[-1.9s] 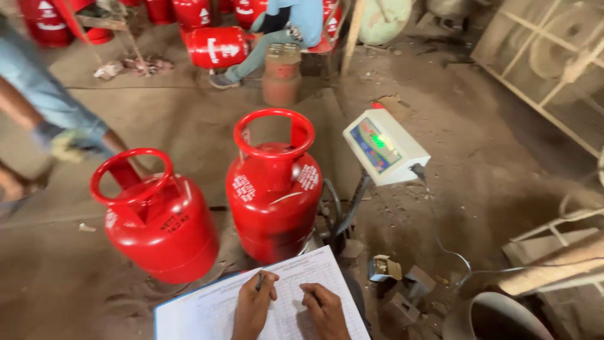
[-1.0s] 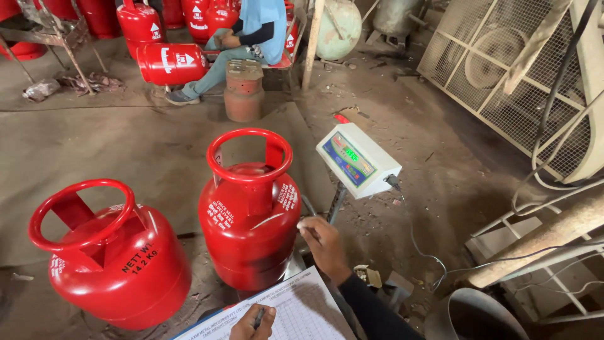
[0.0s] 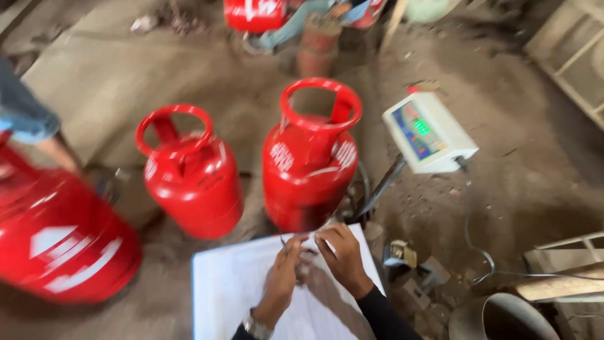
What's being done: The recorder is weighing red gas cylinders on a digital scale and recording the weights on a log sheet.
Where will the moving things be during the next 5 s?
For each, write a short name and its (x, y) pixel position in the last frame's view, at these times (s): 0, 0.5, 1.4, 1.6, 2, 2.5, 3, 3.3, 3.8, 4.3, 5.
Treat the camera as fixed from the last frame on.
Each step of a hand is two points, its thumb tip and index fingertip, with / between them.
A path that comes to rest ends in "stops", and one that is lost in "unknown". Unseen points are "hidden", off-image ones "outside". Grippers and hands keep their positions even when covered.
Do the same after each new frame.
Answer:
black and yellow pen: (284, 246) (331, 298) (325, 308) (328, 307) (332, 305) (323, 319) (312, 272) (299, 268) (321, 204) (347, 129) (340, 134)
small white chalk piece: (314, 234) hidden hidden hidden hidden hidden hidden hidden hidden (364, 185) (354, 221)
printed log sheet page: (260, 288) (260, 288) (295, 276) (298, 272) (304, 271) (289, 275) (266, 312) stops
left hand: (296, 242)/(309, 240) (288, 290)/(296, 287) (244, 300)/(237, 284) (245, 300)/(238, 284) (247, 299)/(239, 283) (245, 296)/(239, 280) (302, 284)/(309, 275) (311, 255)/(320, 248) (362, 186)/(364, 168) (340, 138)/(341, 123) (340, 139)/(341, 124)
right hand: (320, 239)/(319, 234) (318, 300)/(323, 294) (312, 318)/(313, 301) (314, 317)/(315, 301) (317, 315)/(318, 297) (309, 325)/(310, 308) (308, 301)/(308, 275) (322, 281)/(329, 274) (344, 275)/(345, 271) (364, 201)/(361, 190) (351, 168)/(356, 170)

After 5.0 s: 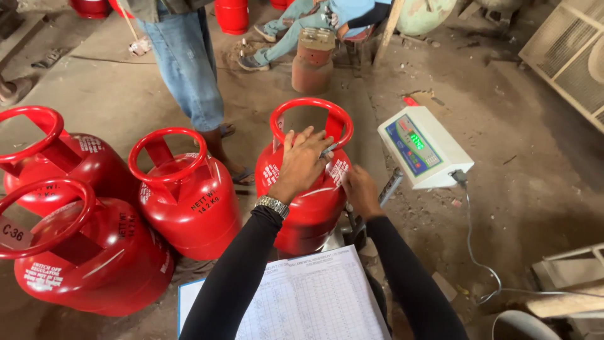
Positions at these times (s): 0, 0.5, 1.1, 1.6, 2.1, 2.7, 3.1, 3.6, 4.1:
black and yellow pen: (329, 149) (317, 274) (324, 308) (279, 301) (285, 299) (287, 296) (276, 299) (268, 306) (238, 189)
small white chalk piece: (346, 234) (339, 263) hidden hidden hidden hidden hidden hidden (339, 275)
red gas cylinder: (191, 206) (191, 206) (191, 206) (191, 206) (191, 206) (191, 206) (191, 206) (191, 206) (278, 179)
left hand: (330, 154)/(330, 139) (316, 257)/(333, 251) (313, 316)/(320, 314) (263, 329)/(257, 311) (261, 330)/(255, 309) (263, 330)/(257, 308) (272, 313)/(272, 298) (272, 284)/(287, 276) (247, 173)/(236, 153)
right hand: (343, 181)/(348, 183) (343, 281)/(344, 275) (322, 314)/(325, 310) (266, 297)/(269, 298) (269, 293)/(273, 297) (275, 290)/(277, 295) (279, 301)/(280, 299) (310, 293)/(311, 285) (331, 277)/(331, 276)

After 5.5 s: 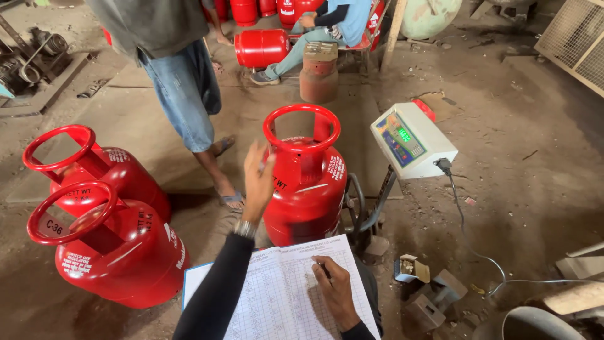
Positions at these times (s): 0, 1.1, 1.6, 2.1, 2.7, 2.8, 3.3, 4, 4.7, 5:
black and yellow pen: hidden (271, 268) (279, 260) (283, 273) outside outside outside outside (343, 331) outside
small white chalk piece: (315, 260) (335, 213) (337, 157) hidden hidden hidden hidden hidden hidden hidden
printed log sheet page: (260, 297) (260, 297) (260, 297) (260, 297) (260, 297) (260, 297) (260, 297) (304, 288) (310, 294) (336, 291)
left hand: (275, 160)/(274, 150) (283, 260)/(285, 265) (288, 253)/(286, 258) (282, 254)/(300, 252) (314, 312)/(308, 289) (313, 311)/(305, 287) (313, 309)/(305, 286) (301, 291)/(289, 268) (269, 289)/(272, 281) (247, 288)/(244, 271)
right hand: (314, 265)/(313, 260) (338, 213)/(337, 212) (336, 162)/(337, 160) (314, 255)/(311, 255) (374, 330)/(380, 317) (374, 334)/(381, 317) outside/(384, 311) (332, 339)/(321, 316) (332, 325)/(336, 309) (313, 334)/(304, 315)

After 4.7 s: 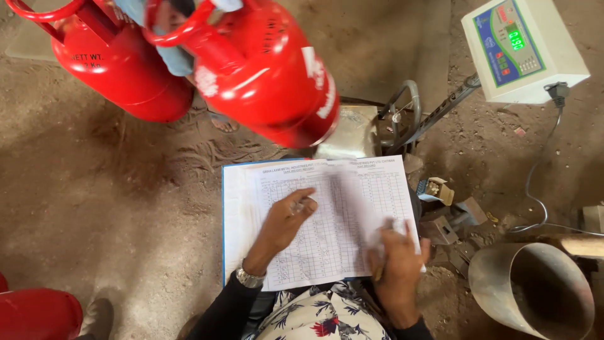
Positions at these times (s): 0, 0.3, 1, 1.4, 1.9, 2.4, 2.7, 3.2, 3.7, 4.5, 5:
black and yellow pen: (382, 257) (381, 280) (313, 266) (313, 268) (314, 262) (318, 262) (319, 263) (317, 261) (332, 258) (319, 217) (309, 184)
small white chalk piece: hidden hidden hidden hidden hidden hidden hidden hidden hidden (352, 192) (375, 179)
printed log sheet page: (349, 212) (372, 214) stops
left hand: (313, 203)/(314, 193) (288, 195)/(285, 177) (289, 194)/(285, 175) (289, 195)/(285, 178) (294, 192)/(290, 174) (357, 76)/(351, 33) (393, 30)/outside (391, 34)/outside (330, 118)/(332, 114) (328, 190)/(342, 187) (322, 181)/(326, 186)
right hand: (370, 249)/(378, 236) (364, 262)/(351, 238) (296, 260)/(297, 259) (295, 261)/(300, 261) (295, 256)/(304, 258) (300, 261)/(303, 262) (299, 262)/(303, 264) (297, 261)/(302, 264) (313, 256)/(312, 254) (338, 224)/(343, 218) (376, 191)/(372, 179)

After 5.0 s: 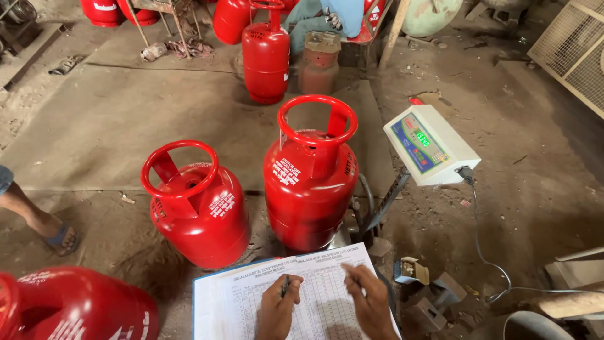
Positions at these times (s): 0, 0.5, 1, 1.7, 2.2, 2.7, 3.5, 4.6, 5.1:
black and yellow pen: (285, 287) (284, 292) (279, 299) (292, 287) (307, 329) (313, 303) (322, 305) (485, 295) (419, 209)
small white chalk piece: (343, 267) (350, 191) (338, 175) (334, 207) (309, 244) (282, 284) (284, 285) (454, 266) hidden
left hand: (297, 281)/(302, 285) (295, 286)/(298, 289) (290, 293)/(289, 296) (300, 282)/(302, 285) (288, 301)/(310, 306) (282, 284)/(280, 277) (284, 285)/(279, 279) (340, 200)/(333, 187) (375, 168)/(380, 151)
right hand: (347, 279)/(341, 268) (348, 194)/(351, 187) (339, 175)/(339, 173) (332, 212)/(332, 209) (304, 333)/(302, 324) (301, 298)/(300, 295) (307, 299)/(309, 305) (475, 268)/(458, 263) (415, 199)/(415, 199)

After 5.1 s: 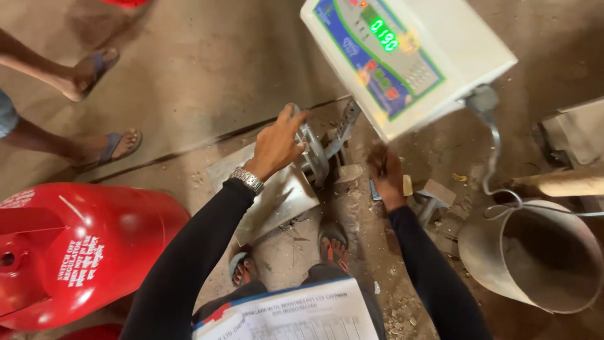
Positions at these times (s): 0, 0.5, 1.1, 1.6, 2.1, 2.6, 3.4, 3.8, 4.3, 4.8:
black and yellow pen: (383, 165) (352, 134) hidden hidden hidden hidden hidden (351, 212) (334, 203) (324, 193)
left hand: (303, 145)/(303, 111) (292, 137)/(301, 124) (343, 121)/(336, 110) (332, 125)/(331, 120) (330, 125)/(329, 118) (330, 125)/(329, 119) (331, 123)/(332, 118) (329, 124)/(329, 118) (332, 126)/(330, 121) (328, 123)/(326, 116)
right hand: (375, 155)/(376, 149) (338, 135)/(346, 124) (333, 169)/(351, 161) (327, 182)/(344, 167) (328, 181)/(346, 163) (330, 187)/(346, 170) (338, 192)/(353, 183) (340, 207)/(360, 194) (325, 193)/(332, 185) (312, 176)/(312, 169)

